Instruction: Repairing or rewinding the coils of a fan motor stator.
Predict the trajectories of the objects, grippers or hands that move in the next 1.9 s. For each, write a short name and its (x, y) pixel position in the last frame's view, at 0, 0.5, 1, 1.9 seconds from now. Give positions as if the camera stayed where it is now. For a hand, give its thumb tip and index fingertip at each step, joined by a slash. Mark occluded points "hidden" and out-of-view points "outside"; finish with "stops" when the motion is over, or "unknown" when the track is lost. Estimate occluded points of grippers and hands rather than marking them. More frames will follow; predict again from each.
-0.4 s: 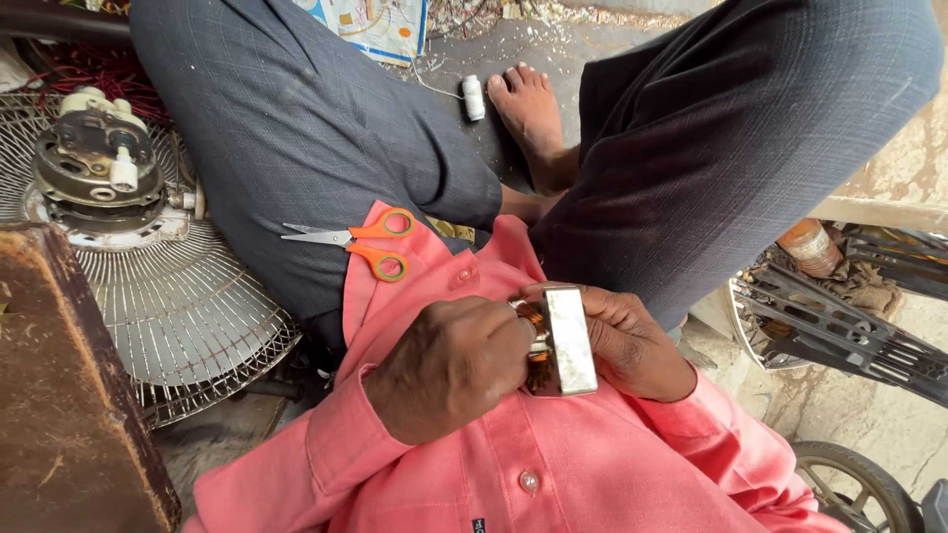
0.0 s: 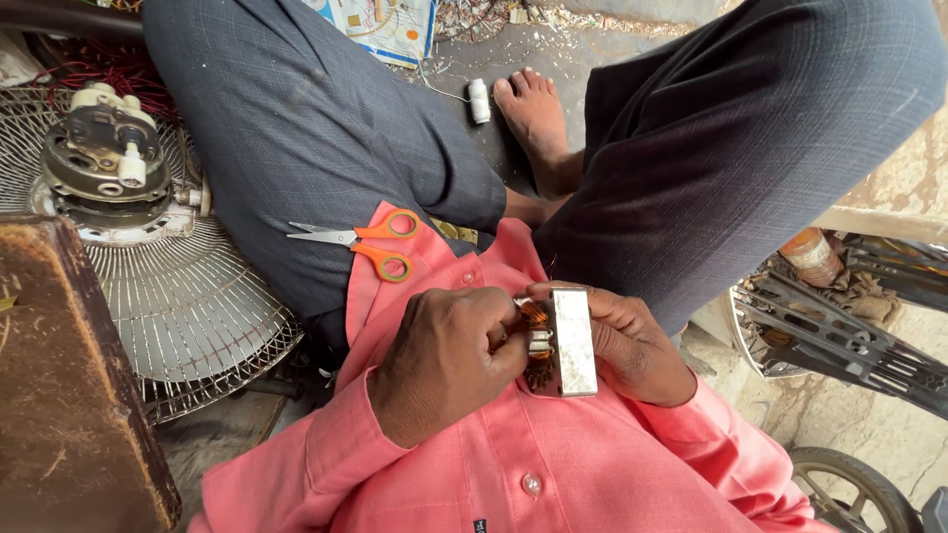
fan motor stator with copper coils: (563, 343) (577, 365) (569, 340) (573, 335)
left hand: (522, 335)/(499, 337) (525, 341)/(505, 347) (519, 331)/(506, 335) (521, 370)/(539, 319)
right hand: (584, 327)/(539, 292) (584, 341)/(543, 301) (608, 345)/(544, 296) (623, 342)/(549, 289)

